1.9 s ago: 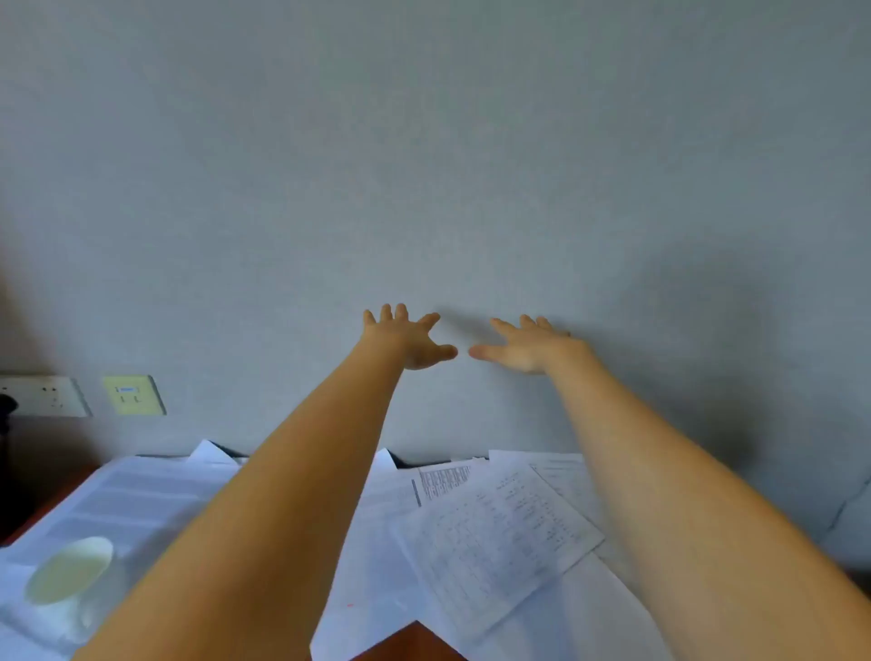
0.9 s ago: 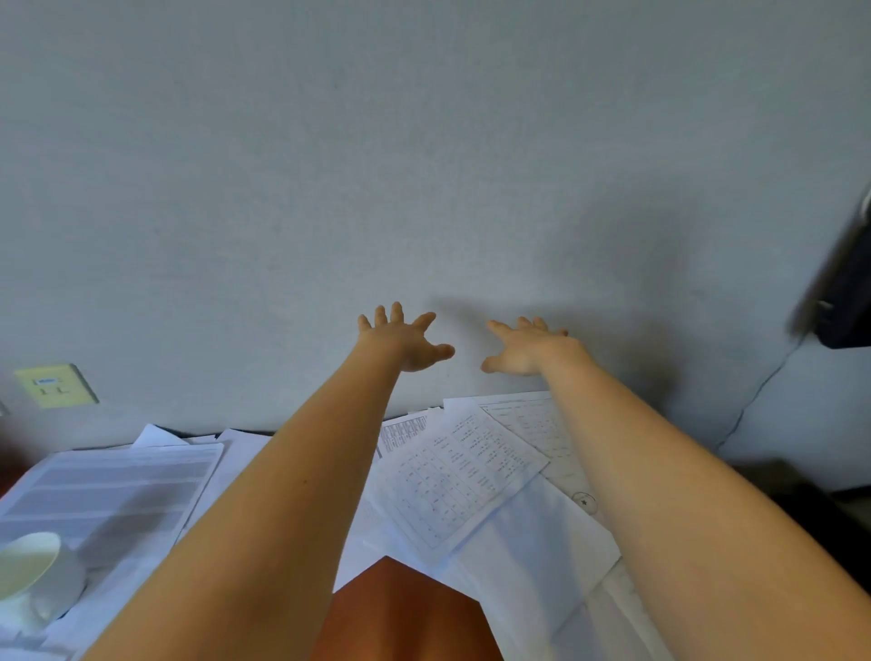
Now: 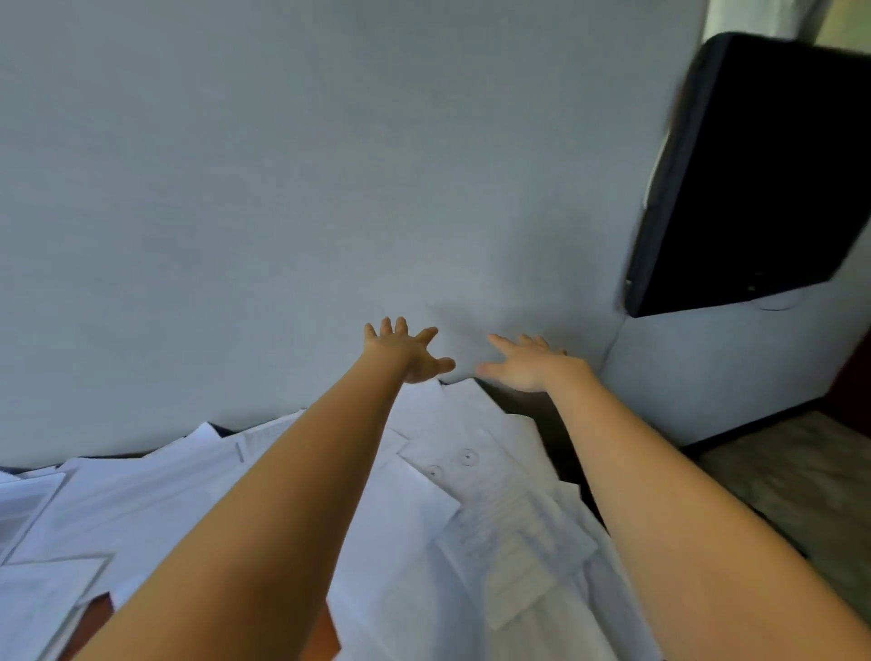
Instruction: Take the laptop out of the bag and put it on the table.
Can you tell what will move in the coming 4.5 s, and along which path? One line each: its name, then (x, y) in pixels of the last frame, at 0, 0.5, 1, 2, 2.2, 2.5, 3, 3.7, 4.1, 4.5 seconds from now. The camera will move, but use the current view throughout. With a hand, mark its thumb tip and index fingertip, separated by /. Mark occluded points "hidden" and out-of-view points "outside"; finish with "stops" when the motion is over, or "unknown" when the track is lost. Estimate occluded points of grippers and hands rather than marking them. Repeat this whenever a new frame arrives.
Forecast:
dark navy laptop bag: (585, 484) (585, 484) (585, 484) (585, 484) (585, 484) (585, 484) (585, 484) (585, 484) (682, 485) (727, 470)
left hand: (451, 360)/(430, 322) (632, 428)/(593, 386) (648, 430)/(614, 394) (619, 406)/(593, 391) (626, 418)/(597, 404) (620, 436)/(592, 426) (598, 465)/(572, 460) (598, 480)/(575, 478) (626, 470)/(595, 457) (689, 471)/(658, 452)
right hand: (478, 366)/(494, 331) (666, 435)/(668, 399) (690, 446)/(683, 412) (662, 425)/(641, 403) (665, 432)/(641, 414) (652, 449)/(629, 435) (606, 469)/(588, 450) (599, 461)/(586, 452) (624, 444)/(622, 444) (692, 434)/(699, 429)

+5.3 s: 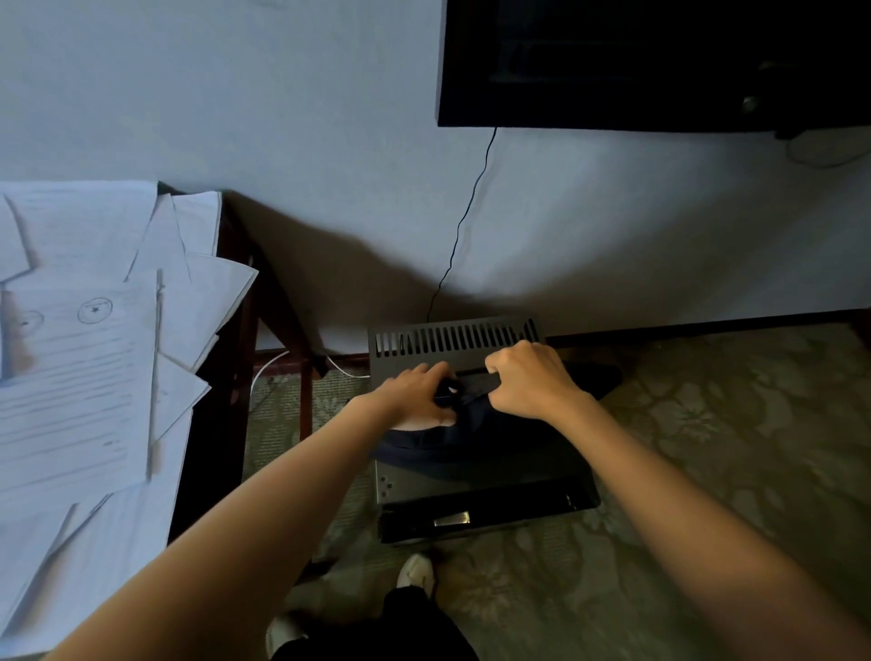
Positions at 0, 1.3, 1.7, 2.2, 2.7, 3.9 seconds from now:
left hand: (455, 418)/(454, 381) (353, 438)/(352, 407) (347, 444)/(342, 426) (328, 424)/(314, 416) (327, 414)/(309, 405) (323, 421)/(315, 417)
right hand: (497, 381)/(506, 385) (405, 443)/(388, 386) (408, 437)/(391, 390) (407, 429)/(391, 384) (352, 445)/(350, 415) (345, 398)/(357, 406)

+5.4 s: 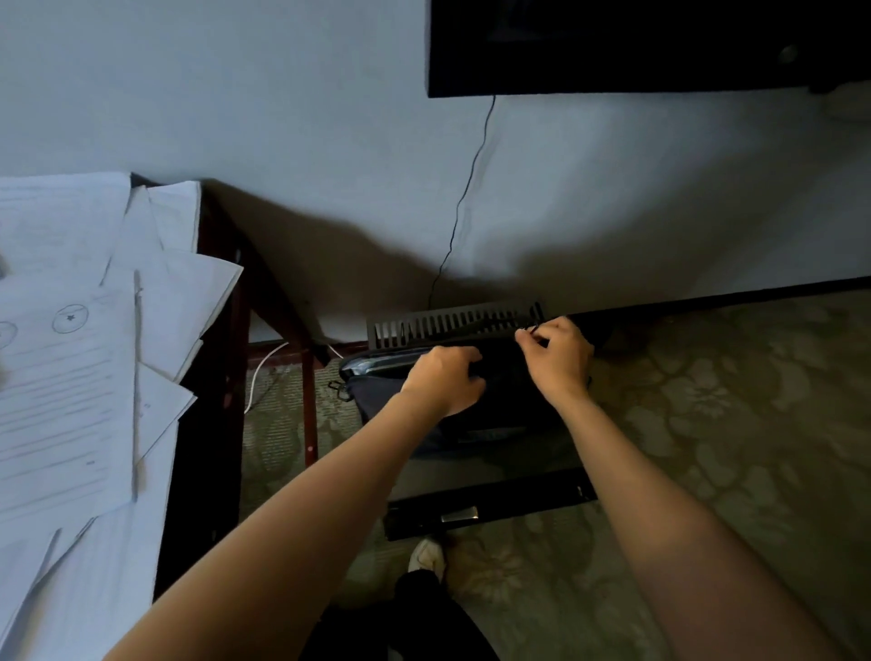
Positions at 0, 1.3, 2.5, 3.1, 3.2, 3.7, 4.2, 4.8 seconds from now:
dark navy laptop bag: (483, 395) (492, 404) (492, 418) (492, 433) (492, 433) (481, 416) (448, 403) (448, 403)
silver HP laptop: hidden (479, 366) (483, 375) (491, 356) (495, 345) (494, 302) (400, 260) (199, 234)
left hand: (480, 374)/(478, 349) (498, 421)/(483, 425) (467, 419)/(452, 406) (469, 421)/(460, 400) (459, 408)/(453, 380) (421, 356)/(412, 326) (366, 315)/(326, 318) (190, 262)/(70, 252)
right hand: (520, 325)/(526, 338) (604, 351)/(603, 352) (484, 379)/(464, 367) (504, 343)/(488, 343) (503, 337)/(488, 335) (501, 270)/(484, 260) (392, 220)/(395, 188) (195, 146)/(210, 128)

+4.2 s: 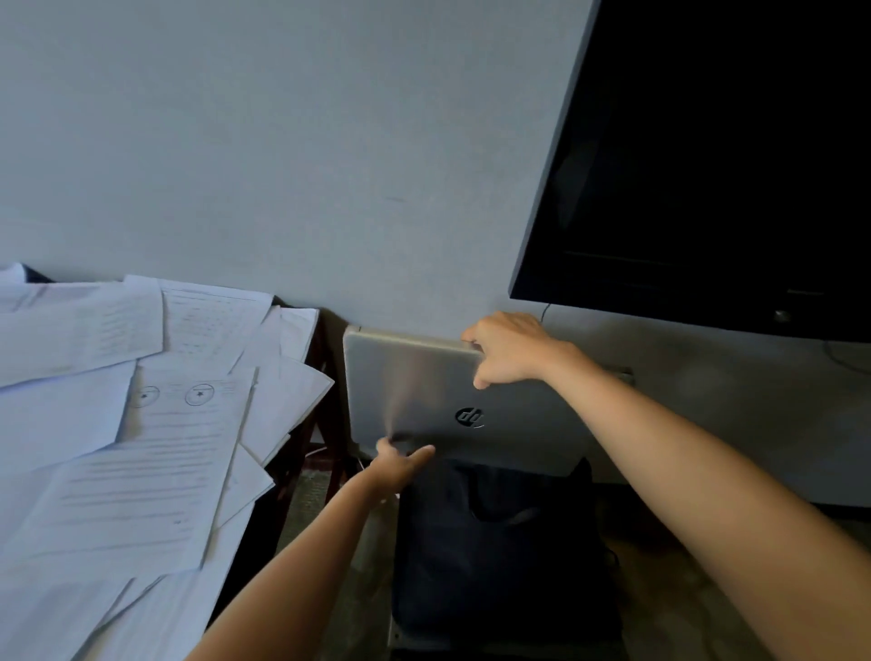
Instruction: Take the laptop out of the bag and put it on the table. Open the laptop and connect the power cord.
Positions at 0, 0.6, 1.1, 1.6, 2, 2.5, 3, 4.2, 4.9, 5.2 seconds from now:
silver HP laptop: (476, 412) (356, 369) (141, 415) outside outside outside outside outside outside outside
paper sheet with columns of writing: (75, 331) (75, 331) (75, 331) (75, 331) (75, 331) (75, 331) (75, 331) (75, 331) (75, 331) (48, 335)
left hand: (433, 447)/(395, 440) (336, 384)/(252, 358) (52, 417)/outside outside outside outside outside outside outside outside
right hand: (478, 383)/(486, 363) (366, 314)/(380, 306) (149, 341)/(148, 291) outside outside outside outside outside outside outside

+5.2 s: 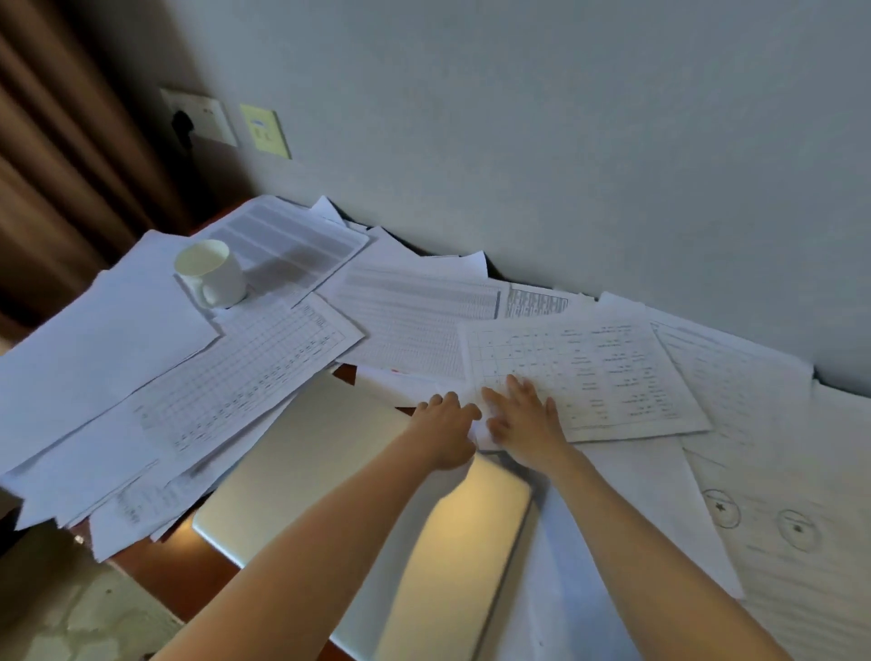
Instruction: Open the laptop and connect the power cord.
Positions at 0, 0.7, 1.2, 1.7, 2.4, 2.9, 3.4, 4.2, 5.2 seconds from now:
silver HP laptop: (365, 515) (374, 516) (377, 510) (365, 494) (372, 498) (368, 510) (375, 504) (386, 488) (340, 529)
paper sheet with columns of writing: (578, 377) (565, 378) (546, 401) stops
blank white paper sheet: (646, 518) (646, 518) (646, 518) (623, 543) (636, 516) (624, 531) stops
left hand: (469, 431)/(476, 403) (448, 398)/(446, 411) (452, 422)/(452, 427) (530, 502)/(511, 450) (498, 475)/(502, 453) (360, 434)/(358, 388) (315, 425)/(301, 401) (310, 423)/(297, 399) (299, 456)/(285, 422)
right hand: (489, 414)/(483, 385) (455, 414)/(476, 368) (549, 484)/(555, 437) (533, 542)/(562, 511) (578, 519)/(593, 488) (545, 549)/(530, 534) (519, 540)/(538, 525) (523, 519)/(541, 502) (291, 559)/(316, 504)

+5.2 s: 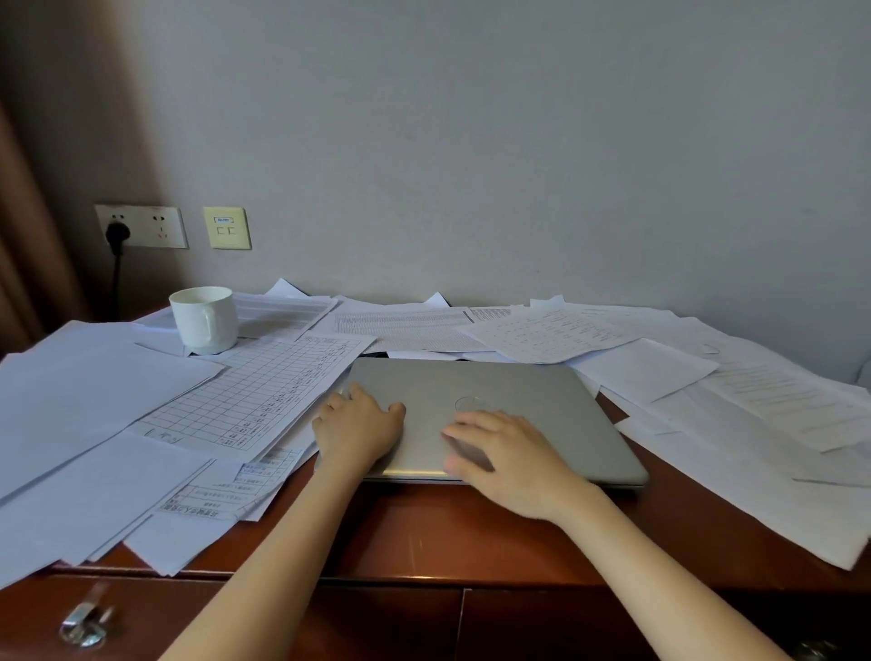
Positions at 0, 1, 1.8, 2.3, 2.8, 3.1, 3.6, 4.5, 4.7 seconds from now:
silver HP laptop: (474, 416) (479, 416) (480, 418) (477, 413) (482, 416) (481, 414) (476, 410) (479, 373) (476, 367)
left hand: (390, 401)/(353, 394) (331, 389)/(338, 390) (341, 400)/(347, 390) (296, 394)/(326, 386) (343, 427)/(337, 418) (337, 425)/(338, 426) (340, 421)/(356, 399) (360, 381)/(372, 354) (359, 387)/(373, 352)
right hand: (442, 455)/(436, 415) (457, 472)/(464, 450) (463, 476)/(464, 445) (459, 445)/(462, 429) (478, 408)/(479, 405) (470, 403)/(469, 400) (476, 367)/(467, 373) (499, 281)/(469, 287) (500, 250)/(467, 241)

